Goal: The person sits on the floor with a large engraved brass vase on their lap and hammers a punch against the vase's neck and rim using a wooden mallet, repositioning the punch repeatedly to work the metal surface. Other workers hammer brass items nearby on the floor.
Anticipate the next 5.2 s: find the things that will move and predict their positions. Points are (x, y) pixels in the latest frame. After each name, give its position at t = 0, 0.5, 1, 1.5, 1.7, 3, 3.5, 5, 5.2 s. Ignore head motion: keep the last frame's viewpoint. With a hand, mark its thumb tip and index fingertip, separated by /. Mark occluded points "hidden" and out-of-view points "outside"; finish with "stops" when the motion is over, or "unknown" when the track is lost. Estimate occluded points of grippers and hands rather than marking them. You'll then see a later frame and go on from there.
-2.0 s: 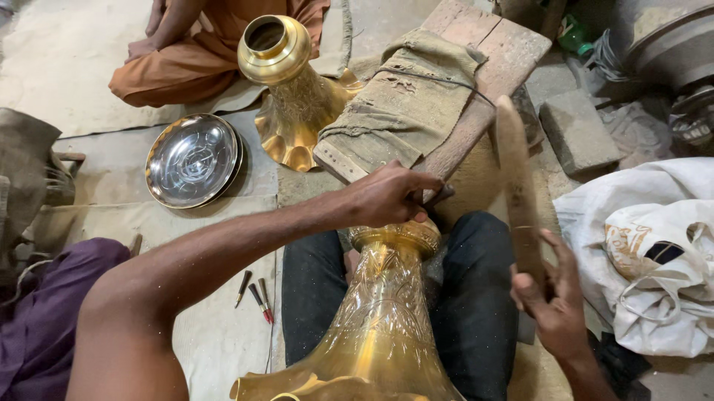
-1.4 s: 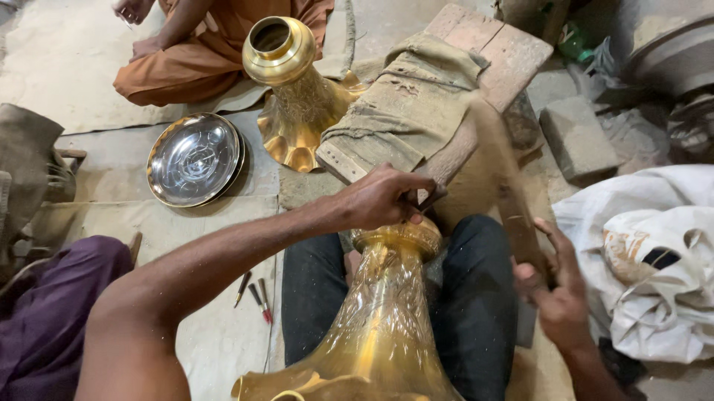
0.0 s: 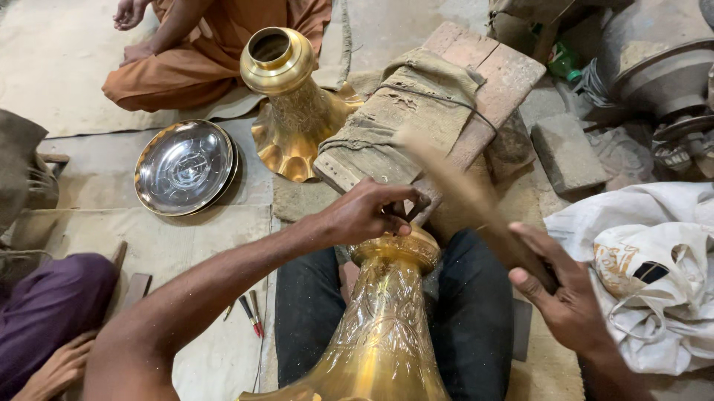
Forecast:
long wooden mallet stick: (480, 212) (491, 189) (465, 216) (467, 194) (457, 207) (441, 193) (428, 171) (379, 157) (369, 157)
dark metal punch: (415, 211) (409, 208) (401, 207) (398, 203) (394, 204) (381, 204) (372, 205) (356, 208) (353, 209)
left hand: (410, 228)/(425, 203) (406, 229)/(420, 201) (403, 224)/(419, 198) (395, 225)/(407, 196) (394, 225)/(405, 195) (381, 224)/(387, 200) (375, 224)/(380, 197) (359, 226)/(363, 202) (357, 224)/(362, 202)
right hand: (507, 272)/(511, 225) (511, 274)/(518, 232) (499, 270)/(496, 221) (509, 255)/(514, 207) (493, 255)/(496, 210) (492, 245)/(485, 202) (480, 229)/(478, 180) (441, 198)/(431, 163) (428, 199)/(420, 156)

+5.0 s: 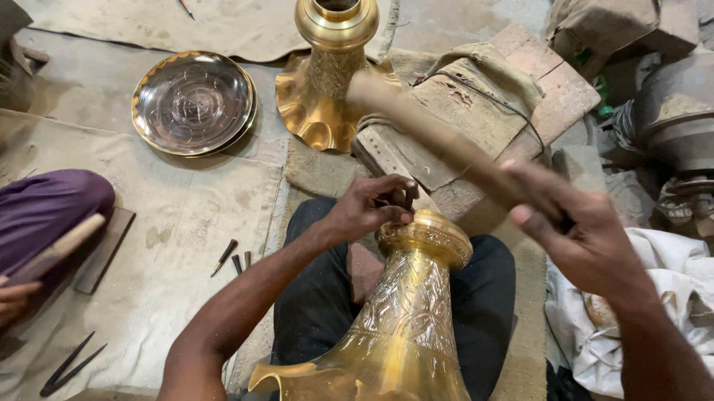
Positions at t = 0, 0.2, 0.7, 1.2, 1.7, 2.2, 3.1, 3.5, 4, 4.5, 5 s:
long wooden mallet stick: (457, 153) (451, 151) (436, 182) (442, 175) (427, 158) (410, 152) (402, 181) (377, 155) (381, 180) (373, 173) (382, 190)
dark metal punch: (408, 198) (407, 198) (402, 197) (395, 192) (395, 195) (384, 198) (376, 204) (372, 204) (369, 205) (365, 206) (353, 212)
left hand: (409, 217)/(416, 194) (408, 215)/(417, 193) (403, 211)/(408, 195) (398, 214)/(403, 186) (393, 213)/(395, 196) (387, 217)/(391, 190) (382, 221)/(381, 197) (379, 221)/(377, 198) (377, 222)/(375, 201) (373, 222)/(367, 196) (357, 224)/(351, 204)
right hand: (519, 212)/(511, 173) (509, 210)/(506, 164) (494, 224)/(483, 185) (502, 212)/(494, 170) (484, 200)/(483, 156) (475, 199)/(461, 159) (453, 208)/(439, 177) (436, 186)/(422, 156) (432, 202)/(417, 175) (419, 195)/(407, 169) (450, 221)/(444, 185)

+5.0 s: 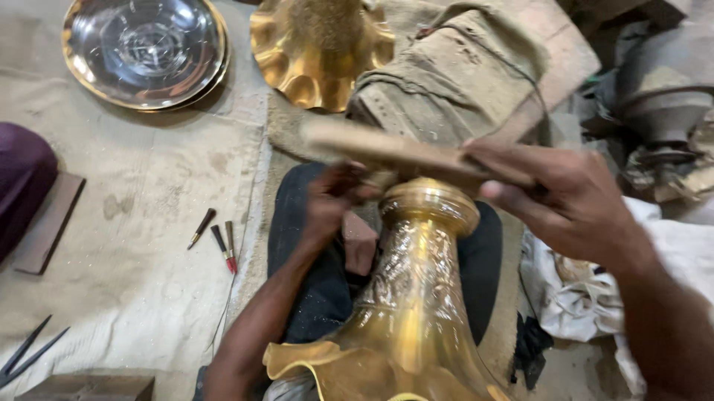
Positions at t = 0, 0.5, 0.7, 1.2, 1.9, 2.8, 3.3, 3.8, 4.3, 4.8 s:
engraved brass vase with fluted rim: (408, 303) (414, 312) (415, 308) (456, 300) (420, 305) (402, 323) stops
long wooden mallet stick: (411, 156) (539, 285) (539, 291) (505, 282) (461, 271) (545, 282) (549, 311) (541, 296) (577, 300) (495, 243)
dark metal punch: (363, 178) (251, 300) (242, 316) (501, 272) (500, 400) (496, 238) (491, 259) (489, 251) (489, 248) (480, 242)
left hand: (367, 191)/(360, 169) (258, 316)/(267, 311) (247, 322)/(260, 317) (523, 299)/(504, 284) (510, 397)/(512, 386) (495, 242)/(498, 237) (478, 263)/(506, 257) (474, 248)/(495, 244) (475, 246)/(494, 241) (472, 243)/(500, 237)
right hand: (488, 192)/(477, 153) (516, 327)/(507, 318) (513, 342)/(499, 334) (507, 285)/(497, 282) (427, 315)/(420, 317) (510, 307)/(521, 311) (505, 303)/(509, 309) (499, 285)/(508, 299) (520, 288)/(530, 290) (497, 271)/(506, 279)

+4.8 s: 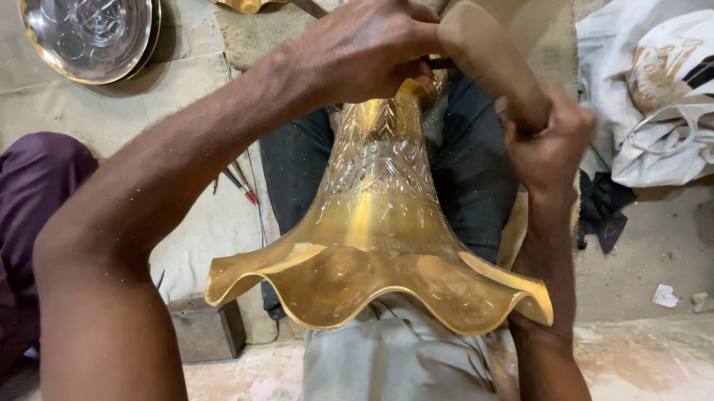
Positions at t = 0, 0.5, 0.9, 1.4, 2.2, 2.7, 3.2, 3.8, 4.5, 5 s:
long wooden mallet stick: (496, 65) (502, 56) (494, 57) (548, 51) (484, 51) (505, 30) (536, 24) (506, 33) (462, 50) (460, 49)
dark metal punch: (440, 63) (436, 58) (427, 56) (430, 49) (399, 51) (403, 41) (406, 38) (393, 40) (359, 55) (354, 56)
left hand: (432, 69)/(463, 43) (421, 65)/(449, 39) (417, 59)/(454, 30) (405, 55)/(441, 30) (399, 58)/(422, 28) (394, 57)/(415, 23) (390, 53)/(414, 17) (386, 61)/(397, 32) (377, 63)/(384, 36) (365, 63)/(373, 46)
right hand: (507, 103)/(523, 110) (501, 93)/(529, 97) (498, 100)/(527, 95) (509, 96)/(539, 106) (500, 84)/(536, 85) (501, 75)/(546, 67) (515, 73)/(555, 62) (509, 79)/(557, 76) (508, 90)/(557, 63) (517, 82)/(574, 72)

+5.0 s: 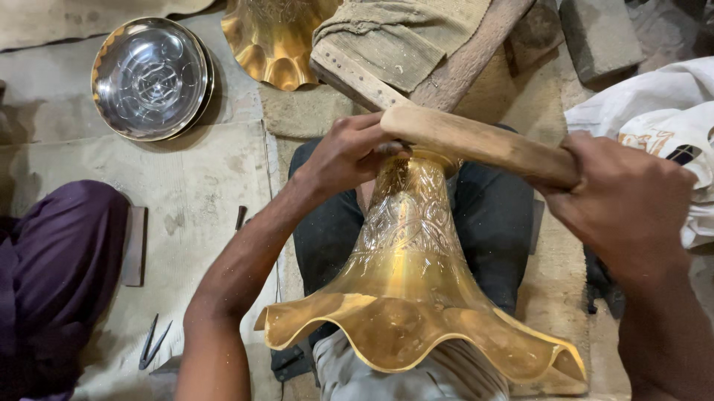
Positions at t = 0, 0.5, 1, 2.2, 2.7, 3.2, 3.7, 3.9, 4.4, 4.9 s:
long wooden mallet stick: (482, 145) (532, 181) (556, 126) (534, 107) (580, 90) (544, 125) (532, 96) (578, 99) (532, 86) (537, 70)
dark metal punch: (395, 145) (386, 68) (488, 106) (477, 107) (471, 102) (465, 100) (459, 93) (459, 95) (453, 95) (448, 93)
left hand: (404, 150)/(412, 139) (401, 93)/(399, 70) (476, 122)/(487, 106) (473, 116)/(483, 105) (462, 114)/(472, 102) (456, 110)/(473, 97) (457, 117)/(471, 85) (454, 118)/(467, 89) (452, 104)/(459, 91) (447, 111)/(453, 90)
right hand: (531, 173)/(577, 168) (519, 205)/(541, 203) (545, 194)/(569, 174) (556, 174)/(578, 131) (595, 160)/(614, 120) (578, 170)/(597, 132) (570, 170)/(598, 130) (573, 163)/(605, 119) (565, 151)/(580, 101) (572, 145)/(585, 101)

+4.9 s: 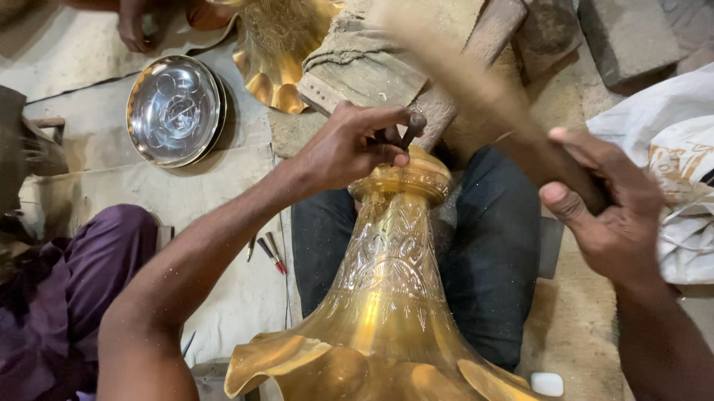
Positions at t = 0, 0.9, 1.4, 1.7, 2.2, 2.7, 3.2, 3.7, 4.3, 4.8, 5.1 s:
engraved brass vase with fluted rim: (387, 295) (387, 295) (387, 295) (387, 295) (387, 295) (387, 295) (387, 295) (387, 295) (387, 295) (371, 297) (369, 306)
long wooden mallet stick: (496, 109) (478, 95) (454, 122) (463, 82) (447, 123) (436, 104) (419, 72) (545, 88) hidden hidden hidden
dark metal punch: (411, 131) (395, 128) (389, 133) (384, 128) (379, 131) (375, 127) (363, 129) (251, 150) (272, 271) (175, 359) outside
left hand: (410, 151)/(417, 128) (397, 153)/(402, 128) (392, 152)/(395, 127) (388, 153)/(397, 122) (383, 154)/(386, 130) (377, 155)/(380, 127) (370, 154)/(373, 120) (276, 149)/(269, 129) (279, 269)/(277, 261) (173, 388)/(200, 349) outside
right hand: (539, 192)/(552, 143) (524, 181)/(538, 119) (516, 186)/(512, 134) (524, 161)/(533, 104) (515, 185)/(514, 136) (502, 168)/(500, 109) (483, 152)/(492, 90) (548, 176)/(573, 149) (535, 259)/(543, 242) (473, 293)/(439, 268) (462, 275)/(399, 277)

